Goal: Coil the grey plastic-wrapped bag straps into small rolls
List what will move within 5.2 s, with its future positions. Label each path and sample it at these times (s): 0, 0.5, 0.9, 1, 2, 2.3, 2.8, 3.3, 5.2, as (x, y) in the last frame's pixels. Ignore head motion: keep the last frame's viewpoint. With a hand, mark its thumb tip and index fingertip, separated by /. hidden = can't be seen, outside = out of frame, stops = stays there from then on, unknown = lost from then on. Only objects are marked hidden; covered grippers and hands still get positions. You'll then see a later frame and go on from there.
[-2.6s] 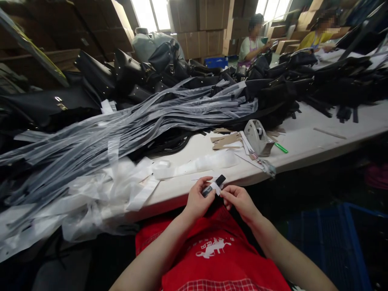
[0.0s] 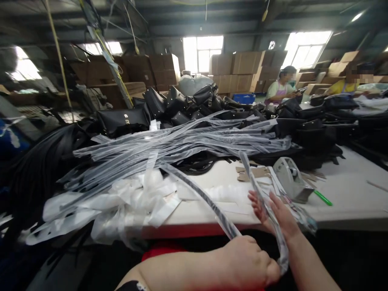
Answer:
grey plastic-wrapped strap: (276, 263) (301, 263) outside outside (253, 278) (254, 279) (273, 235) (287, 249) (283, 247)
left hand: (267, 265)/(263, 262) (223, 208)/(223, 210) (254, 227)/(249, 224) (270, 251)/(255, 245) (267, 278)/outside (268, 277)/outside (254, 221)/(240, 228) (270, 213)/(268, 214) (277, 225)/(280, 249)

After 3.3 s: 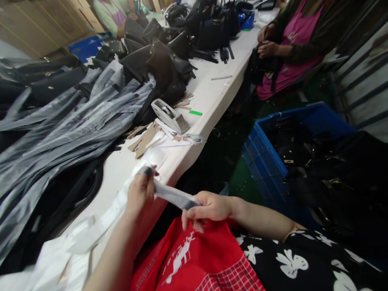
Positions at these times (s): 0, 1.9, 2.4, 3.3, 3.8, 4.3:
grey plastic-wrapped strap: (172, 194) (164, 200) (148, 198) (144, 201) (146, 212) (148, 194)
left hand: (155, 176)/(159, 175) (145, 193)/(169, 199) (160, 206)/(162, 201) (148, 204)/(154, 212) (132, 191)/(142, 214) (127, 184)/(146, 189)

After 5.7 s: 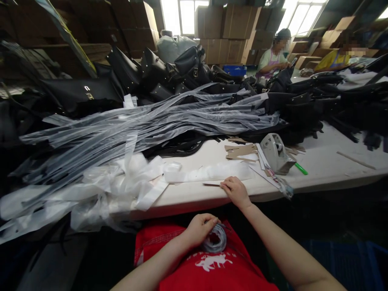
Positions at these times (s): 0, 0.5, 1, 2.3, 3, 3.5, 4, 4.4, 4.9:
grey plastic-wrapped strap: (215, 238) (218, 238) (217, 240) (218, 239) (228, 246) (228, 237) (227, 229) (230, 233) (232, 237)
white paper strip: (213, 184) (213, 186) (216, 184) (231, 249) (238, 232) (241, 228) (244, 224) (236, 229) (236, 234)
left hand: (219, 221)/(221, 226) (223, 220)/(223, 227) (221, 220)/(222, 226) (221, 218)/(225, 225) (230, 238)/(228, 244) unknown
right hand: (221, 186)/(221, 187) (221, 185)/(222, 187) (226, 177)/(224, 177) (225, 247)/(226, 250) (230, 217)/(228, 232) unknown

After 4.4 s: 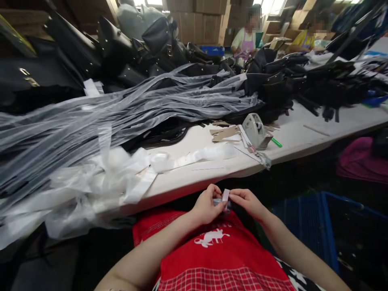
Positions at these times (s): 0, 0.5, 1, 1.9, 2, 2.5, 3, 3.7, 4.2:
grey plastic-wrapped strap: (221, 205) (223, 208) (216, 199) (226, 209) (227, 212) (223, 196) (226, 190) (232, 201) (223, 192)
white paper strip: (226, 196) (227, 202) (220, 199) (229, 210) (230, 213) (225, 191) (224, 191) (229, 203) (224, 195)
left hand: (225, 203)/(221, 196) (227, 208)/(225, 200) (223, 202)/(222, 198) (227, 211)/(228, 212) (227, 214)/(229, 215) (226, 187)/(230, 188) (228, 188)/(228, 187) (232, 199)/(233, 200) (225, 190)/(225, 186)
right hand: (229, 196)/(226, 201) (226, 204)/(226, 204) (228, 208)/(218, 196) (229, 203)/(229, 204) (230, 206)/(231, 207) (234, 201)/(224, 189) (254, 172)/(249, 161) (270, 134)/(269, 137) (264, 146)/(263, 150)

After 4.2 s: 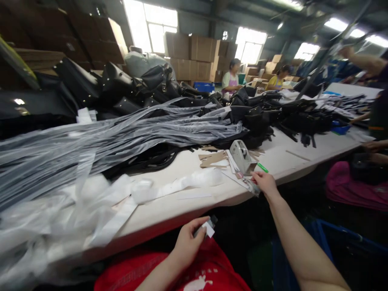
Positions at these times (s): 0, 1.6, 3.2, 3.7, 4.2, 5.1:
grey plastic-wrapped strap: (207, 226) (200, 205) hidden hidden hidden hidden
grey plastic-wrapped strap: hidden hidden (177, 229) (224, 239) (224, 248) (205, 265)
white paper strip: (209, 230) (200, 210) hidden hidden hidden hidden
left hand: (209, 224)/(210, 217) (194, 213)/(197, 203) (223, 243)/(219, 242) (177, 227)/(178, 224) (217, 236)/(215, 239) (224, 262)/(217, 284)
right hand: (248, 171)/(248, 175) (199, 218)/(195, 209) (212, 174)/(206, 178) unknown

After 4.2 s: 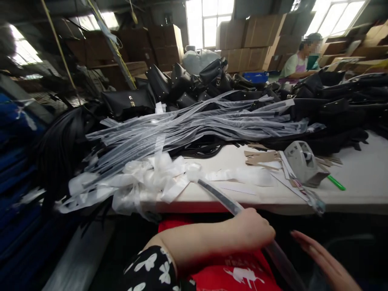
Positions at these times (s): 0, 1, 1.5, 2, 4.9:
grey plastic-wrapped strap: (272, 249) (250, 254) (264, 235) (272, 214) (250, 182)
left hand: (264, 234)/(261, 237) (275, 261)/(263, 276) (257, 234)/(241, 242) (249, 183)/(250, 189) (242, 164)/(249, 173)

